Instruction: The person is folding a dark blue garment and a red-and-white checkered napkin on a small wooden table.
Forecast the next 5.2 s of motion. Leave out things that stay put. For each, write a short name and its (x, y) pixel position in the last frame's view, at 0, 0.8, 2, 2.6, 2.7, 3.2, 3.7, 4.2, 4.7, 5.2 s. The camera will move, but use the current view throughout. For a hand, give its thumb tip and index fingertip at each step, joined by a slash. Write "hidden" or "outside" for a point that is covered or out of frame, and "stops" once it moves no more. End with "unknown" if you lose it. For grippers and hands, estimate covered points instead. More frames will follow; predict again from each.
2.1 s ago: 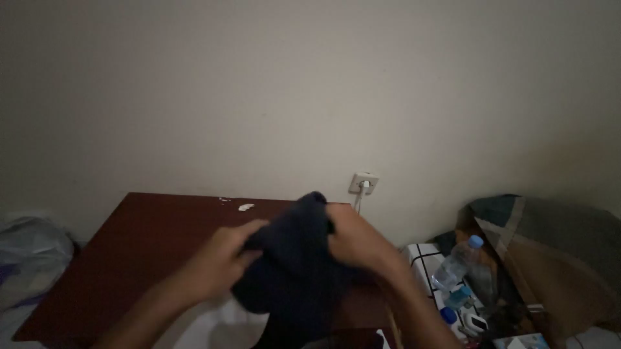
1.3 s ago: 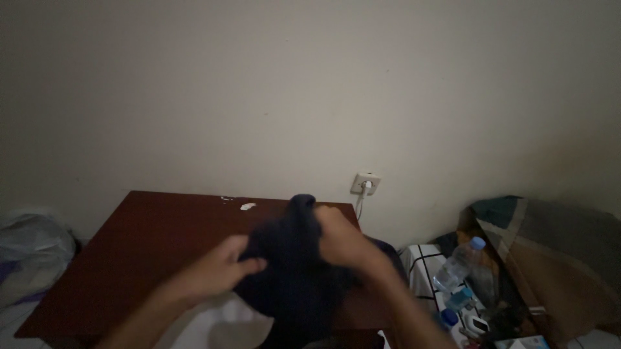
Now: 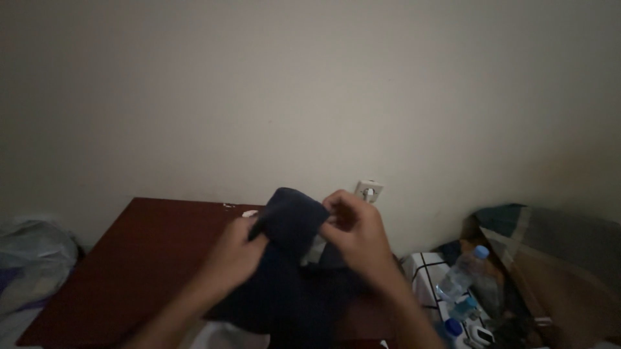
navy sweater with gray and white panels: (289, 286) (285, 287) (292, 289) (285, 280) (285, 281) (279, 296) (279, 298) (282, 297) (282, 272) (262, 284)
left hand: (267, 235)/(270, 234) (287, 234)/(284, 231) (288, 266)/(299, 227) (278, 196)/(270, 186) (280, 199)/(276, 178) (311, 223)/(311, 217) (313, 252)/(323, 220) (299, 224)/(304, 210) (305, 181)/(305, 141) (96, 94)/(104, 100)
right hand: (318, 225)/(321, 217) (304, 222)/(317, 203) (352, 227)/(355, 217) (327, 235)/(325, 225) (316, 231)/(322, 225) (316, 242)/(325, 210) (312, 233)/(340, 221) (322, 227)/(337, 223) (321, 190)/(326, 170) (339, 253)/(344, 225)

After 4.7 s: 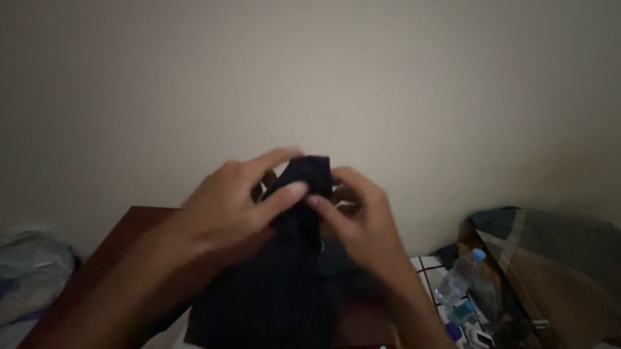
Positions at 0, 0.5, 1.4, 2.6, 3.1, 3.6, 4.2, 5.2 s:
navy sweater with gray and white panels: (277, 286) (258, 302) (299, 308) (270, 157) (213, 220) (236, 307) (237, 316) (239, 312)
left hand: (296, 194)/(295, 157) (94, 121)/(102, 126) (229, 262)/(218, 224) (146, 119)/(146, 127) (105, 225)/(122, 249) unknown
right hand: (312, 202)/(316, 184) (335, 269)/(340, 240) (380, 223)/(393, 221) outside (186, 75)/(193, 46) (198, 277)/(197, 249) (320, 299)/(328, 272) (359, 262)/(372, 246)

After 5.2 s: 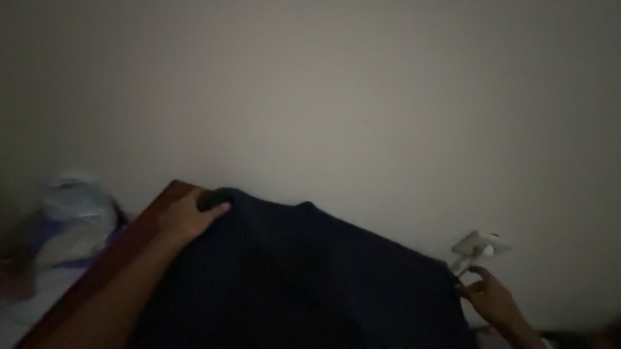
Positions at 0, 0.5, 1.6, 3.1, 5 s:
navy sweater with gray and white panels: (301, 291) (292, 276) (299, 273) (283, 298) (285, 338)
left hand: (227, 201)/(204, 196) (203, 178)/(198, 177) (215, 188)/(210, 181) (183, 206)/(190, 198) (153, 242)/(149, 228)
right hand: (455, 282)/(473, 266) (453, 278)/(464, 281) (422, 296)/(435, 278) (477, 296)/(481, 295) unknown

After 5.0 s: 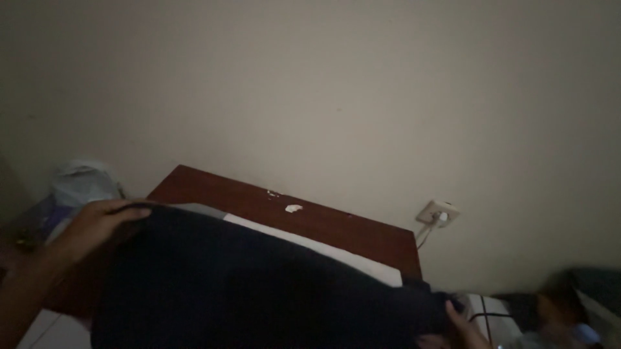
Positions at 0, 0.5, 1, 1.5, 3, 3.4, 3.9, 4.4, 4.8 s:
navy sweater with gray and white panels: (262, 296) (264, 290) (263, 300) (274, 294) (266, 284) (255, 285) (266, 269) (293, 273) (303, 262)
left hand: (147, 211)/(143, 202) (175, 193)/(162, 192) (213, 218)/(205, 196) (209, 241)/(201, 220) (140, 264)/(148, 274) (136, 238)/(162, 234) (139, 236)/(169, 233) (168, 200)/(185, 197) (173, 198)/(191, 196)

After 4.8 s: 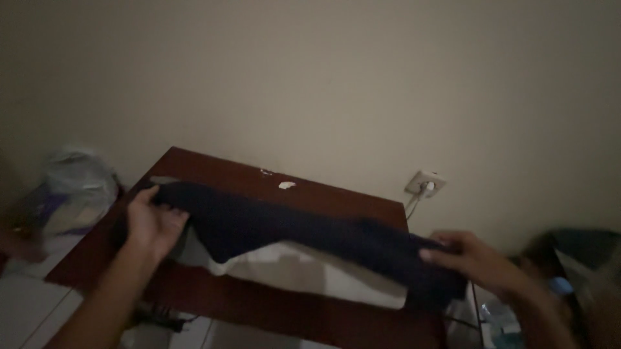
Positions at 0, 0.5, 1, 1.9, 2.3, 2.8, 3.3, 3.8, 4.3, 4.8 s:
navy sweater with gray and white panels: (291, 238) (289, 244) (291, 247) (292, 246) (295, 248) (285, 248) (295, 252) (289, 259) (320, 259) (371, 254)
left hand: (160, 186)/(177, 185) (180, 219)/(153, 211) (170, 218)/(175, 203) (224, 213)/(204, 187) (276, 246)/(261, 217) (189, 238)/(153, 218) (160, 231)/(106, 249) (175, 238)/(176, 231) (294, 228)/(282, 207) (428, 309)/(423, 273)
right hand: (422, 258)/(434, 251) (383, 297)/(392, 249) (439, 248)/(435, 238) (418, 270)/(415, 250) (340, 266)/(351, 239) (356, 262)/(374, 242) (269, 238)/(284, 216) (297, 237)/(305, 227) (352, 219)/(323, 214) (463, 238)/(425, 235)

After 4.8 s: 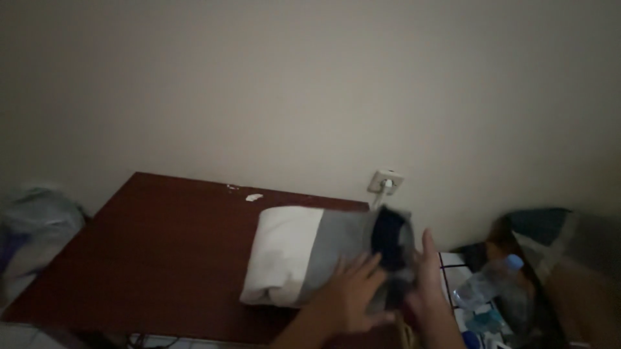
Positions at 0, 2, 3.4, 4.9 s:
navy sweater with gray and white panels: (328, 257) (255, 314) outside outside
left hand: (383, 312)/(379, 273) (215, 311)/(207, 284) outside unknown

